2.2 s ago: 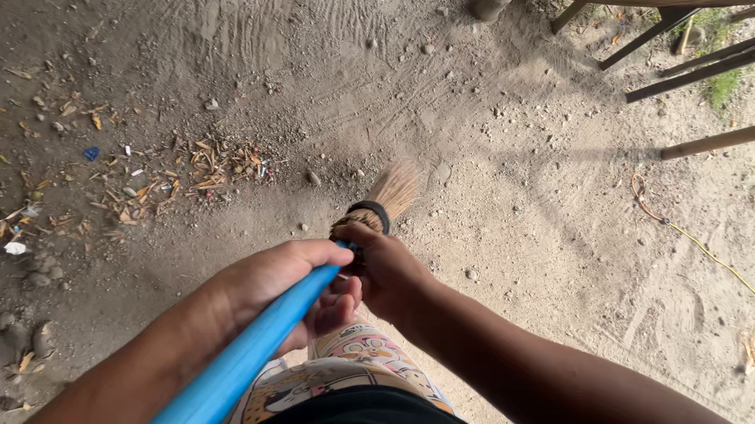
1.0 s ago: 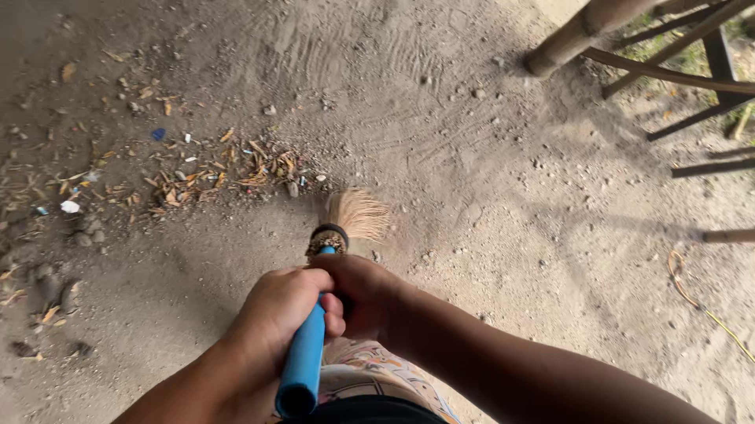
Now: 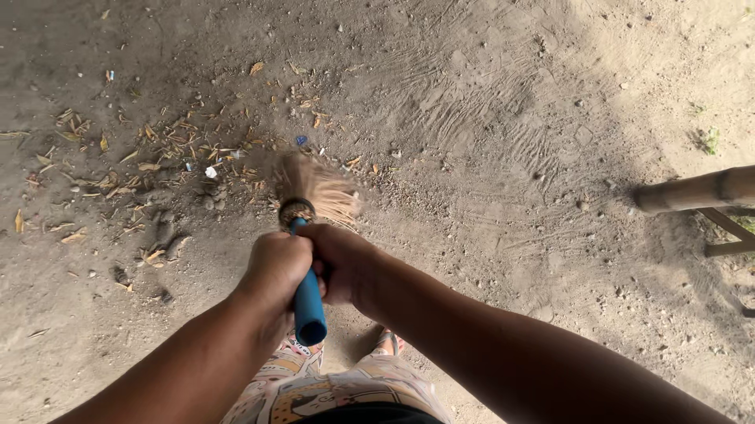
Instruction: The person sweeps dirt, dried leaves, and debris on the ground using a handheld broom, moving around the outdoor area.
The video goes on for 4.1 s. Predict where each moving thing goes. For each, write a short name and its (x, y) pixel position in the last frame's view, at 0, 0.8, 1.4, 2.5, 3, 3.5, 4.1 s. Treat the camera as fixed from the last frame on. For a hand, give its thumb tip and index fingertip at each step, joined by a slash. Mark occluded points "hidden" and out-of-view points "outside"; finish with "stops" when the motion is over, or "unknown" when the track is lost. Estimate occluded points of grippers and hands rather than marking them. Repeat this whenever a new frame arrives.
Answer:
straw broom with blue handle: (297, 224) (159, 206) (223, 212) (325, 64) (434, 60) (341, 39) (330, 27)
left hand: (310, 255)/(321, 253) (156, 221)/(162, 210) (184, 225)/(191, 208) (350, 78)/(345, 80) (434, 58)/(442, 63) (370, 52)/(371, 54) outside/(353, 8)
right hand: (295, 231)/(302, 246) (160, 216)/(168, 230) (210, 207)/(204, 218) (321, 75)/(332, 82) (436, 43)/(436, 46) (343, 54)/(349, 61) (330, 19)/(327, 23)

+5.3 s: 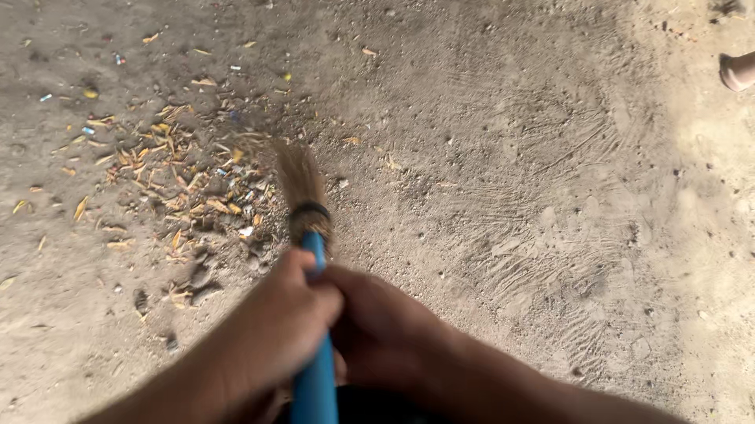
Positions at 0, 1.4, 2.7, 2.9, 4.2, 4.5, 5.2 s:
straw broom with blue handle: (313, 241) (472, 94) (530, 95) (475, 69) outside outside outside
left hand: (325, 297)/(316, 276) (492, 113)/(497, 124) (541, 66)/(545, 84) (484, 51)/(488, 63) outside outside outside
right hand: (307, 262)/(290, 285) (459, 106)/(460, 120) (520, 80)/(518, 88) (471, 45)/(473, 50) outside outside outside

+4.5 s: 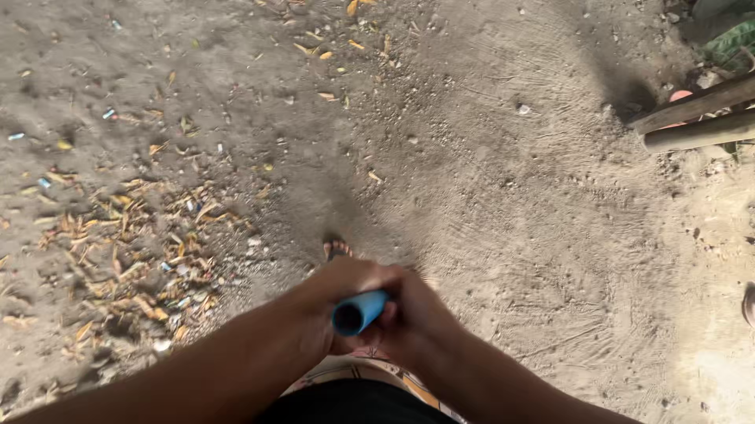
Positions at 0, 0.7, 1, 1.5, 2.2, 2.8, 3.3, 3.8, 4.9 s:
straw broom with blue handle: (372, 303) (416, 187) (381, 150) (363, 289) (394, 324) (368, 266) (307, 300) outside outside
left hand: (396, 268)/(395, 288) (410, 167)/(409, 169) (387, 154)/(392, 162) (411, 308)/(420, 313) (429, 296)/(434, 304) (424, 248)/(413, 253) (346, 290)/(340, 291) outside outside
right hand: (368, 277)/(363, 284) (424, 160)/(426, 170) (373, 146)/(371, 161) (407, 305)/(349, 280) (412, 323)/(410, 331) (389, 276)/(371, 293) (321, 307)/(323, 308) outside outside

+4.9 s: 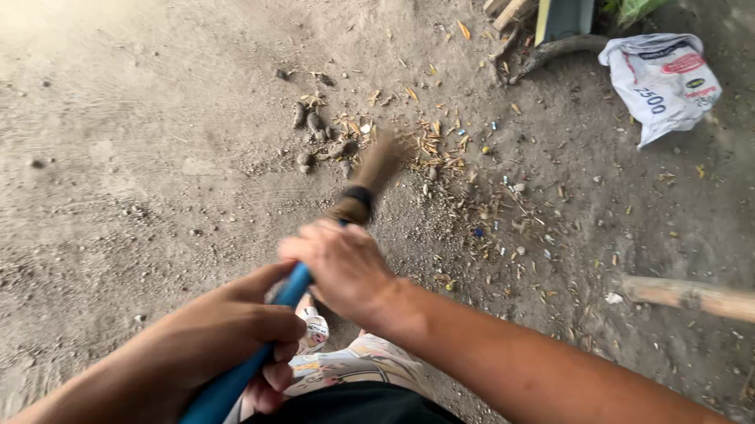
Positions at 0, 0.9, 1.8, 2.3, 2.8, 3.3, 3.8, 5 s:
straw broom with blue handle: (316, 257) (345, 226) (419, 140) (288, 6) (358, 10) outside outside outside
left hand: (290, 343)/(302, 280) (314, 274)/(329, 238) (402, 155)/(408, 159) (297, 60)/(287, 61) (324, 3)/(326, 27) (343, 3)/(336, 12) outside outside
right hand: (313, 269)/(298, 263) (335, 228)/(330, 231) (403, 148)/(400, 154) (341, 60)/(323, 16) (329, 17)/(324, 8) outside outside outside

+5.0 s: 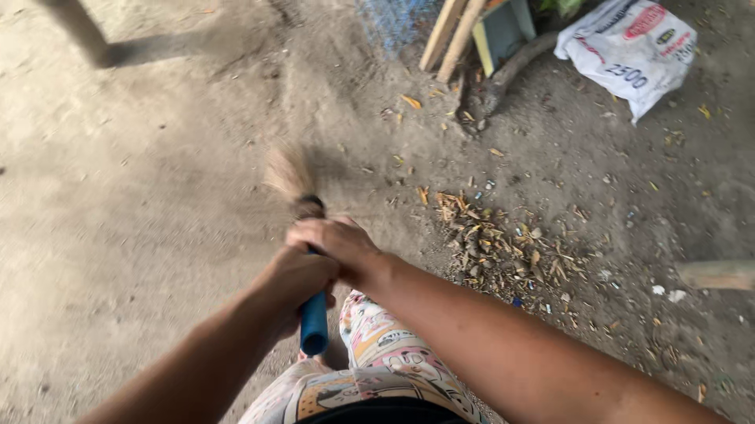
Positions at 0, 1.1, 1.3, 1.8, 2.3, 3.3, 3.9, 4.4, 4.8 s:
straw broom with blue handle: (310, 236) (261, 61) outside outside outside outside (303, 31) outside outside
left hand: (339, 272)/(335, 269) (232, 77)/(245, 91) (128, 9)/(160, 23) outside outside outside/(188, 9) (288, 46)/(289, 57) outside/(348, 1) outside
right hand: (299, 252)/(301, 254) (252, 92)/(244, 76) (172, 10)/outside outside outside outside (293, 40)/(289, 43) outside (388, 5)/(392, 7)

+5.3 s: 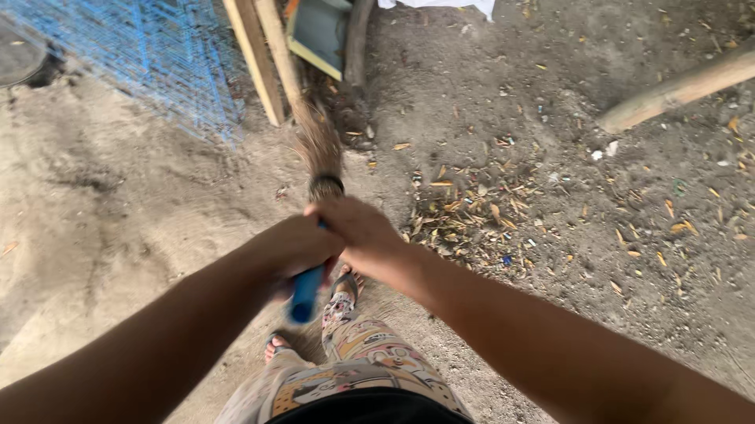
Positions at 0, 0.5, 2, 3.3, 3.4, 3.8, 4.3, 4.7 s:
straw broom with blue handle: (322, 214) (325, 141) (292, 173) (492, 173) (502, 183) (446, 212) (500, 105) (506, 54)
left hand: (338, 253)/(332, 262) (316, 190)/(314, 179) (290, 221)/(289, 210) (508, 179)/(497, 191) (512, 193)/(494, 188) (470, 224)/(463, 215) (501, 118)/(503, 127) (487, 47)/(472, 48)
right hand: (310, 248)/(303, 221) (326, 176)/(318, 145) (305, 211)/(286, 161) (466, 185)/(482, 169) (469, 197)/(484, 177) (464, 213)/(444, 215) (499, 102)/(491, 101) (501, 29)/(493, 23)

